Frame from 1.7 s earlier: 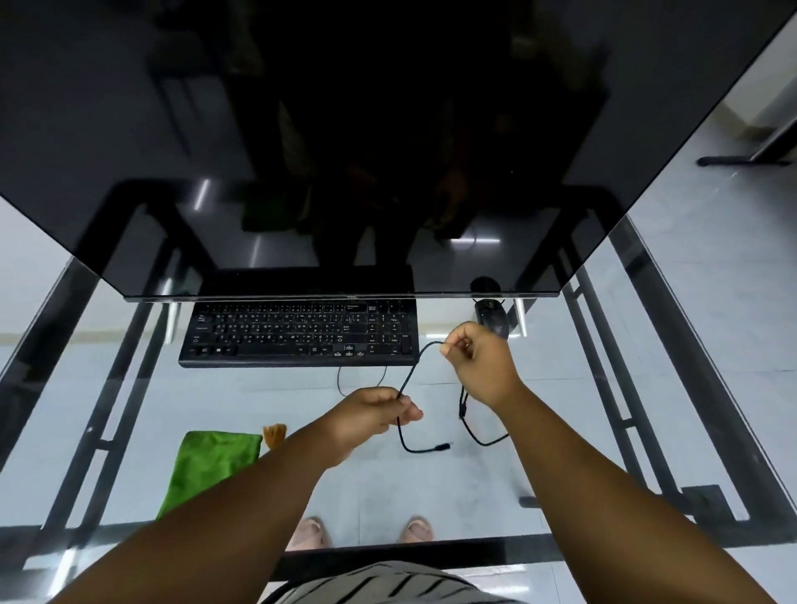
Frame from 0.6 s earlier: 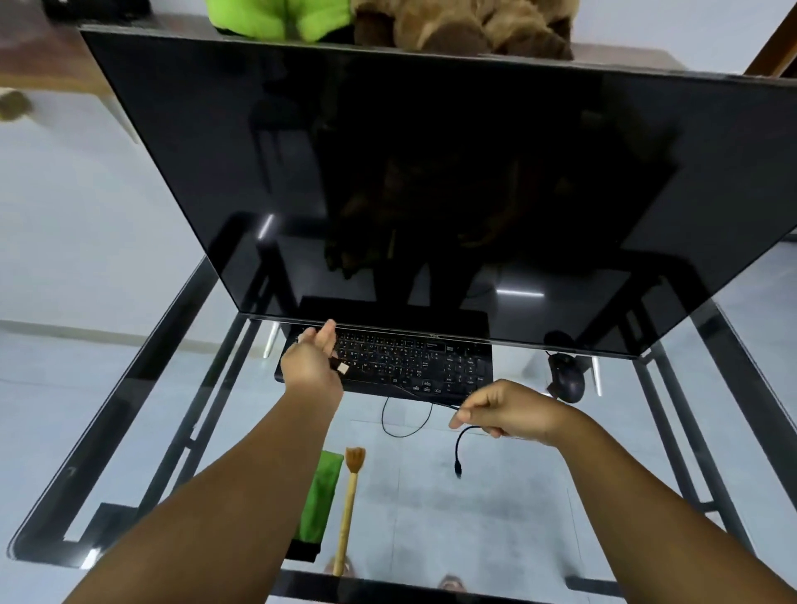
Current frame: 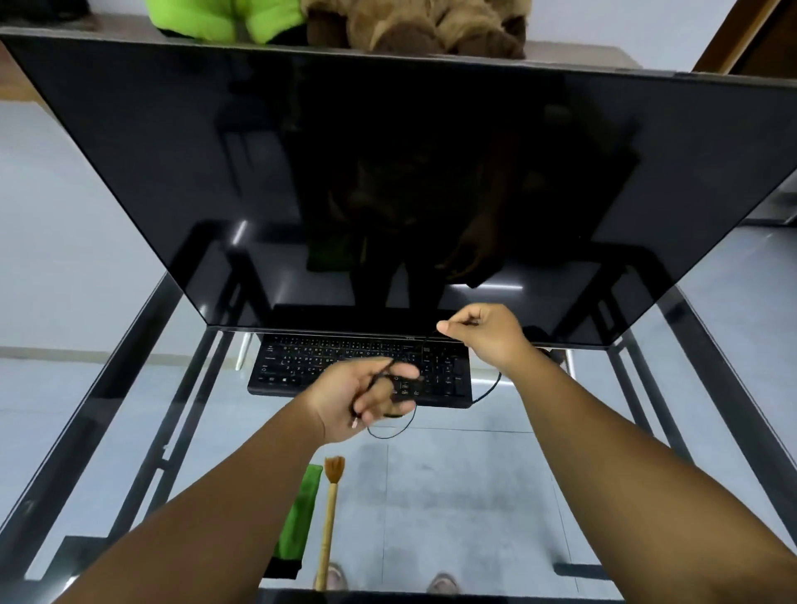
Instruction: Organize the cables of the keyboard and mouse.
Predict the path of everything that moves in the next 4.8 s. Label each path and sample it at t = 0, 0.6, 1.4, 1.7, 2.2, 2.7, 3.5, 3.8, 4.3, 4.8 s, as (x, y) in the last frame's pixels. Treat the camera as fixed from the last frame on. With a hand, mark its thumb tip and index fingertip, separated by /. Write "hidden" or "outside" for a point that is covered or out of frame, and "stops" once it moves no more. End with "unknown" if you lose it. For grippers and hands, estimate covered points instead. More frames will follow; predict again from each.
black USB cable: (417, 342) (377, 376) (407, 353) (396, 353) (409, 348) (416, 347) (421, 341) (430, 349) (456, 355) (482, 370)
left hand: (391, 364)/(417, 381) (307, 329)/(303, 322) (395, 334)/(391, 363) (378, 319)/(377, 346) (392, 319)/(396, 343) (396, 323)/(404, 347) (398, 320)/(421, 328) (406, 331)/(426, 341) (451, 363)/(446, 360) (473, 367)/(469, 373)
right hand: (437, 326)/(446, 329) (428, 411)/(423, 422) (435, 341)/(428, 341) (438, 354)/(440, 354) (441, 335)/(442, 335) (441, 340)/(436, 341) (439, 354)/(446, 347) (450, 360)/(455, 352) (471, 368)/(479, 366) (523, 403)/(521, 385)

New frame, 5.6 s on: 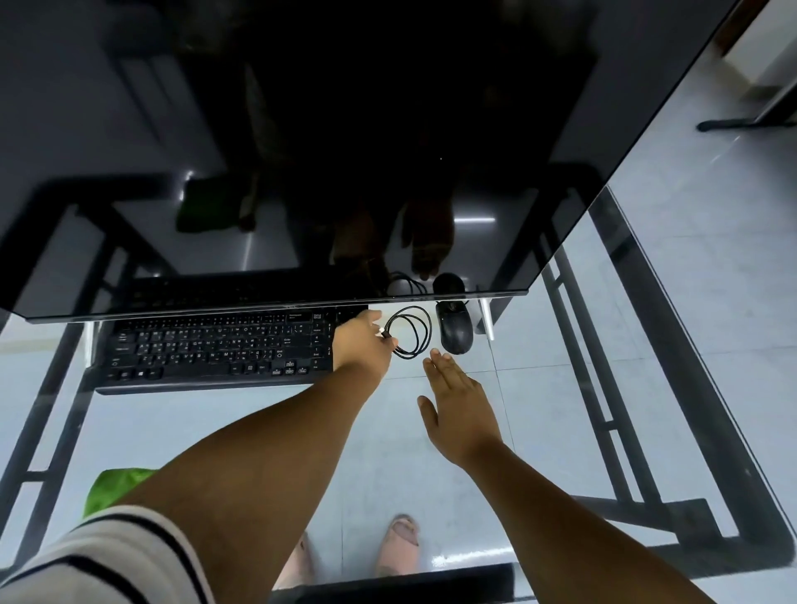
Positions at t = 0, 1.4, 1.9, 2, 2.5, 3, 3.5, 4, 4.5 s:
green folded cloth: (116, 488) (116, 488) (116, 488) (116, 488) (124, 537) (92, 463) outside outside outside
wooden-handled brush: (149, 562) (149, 562) (149, 562) (149, 562) (129, 570) (119, 455) outside hidden outside
left hand: (394, 337)/(379, 313) (355, 357)/(356, 326) (136, 451)/(118, 411) (116, 469)/(84, 433) (116, 517)/(69, 533) (77, 444)/(63, 439) outside unknown
right hand: (423, 394)/(428, 357) (411, 394)/(420, 351) (246, 452)/(262, 434) (211, 473)/(238, 471) (189, 516)/(204, 525) (191, 425)/(203, 420) outside unknown

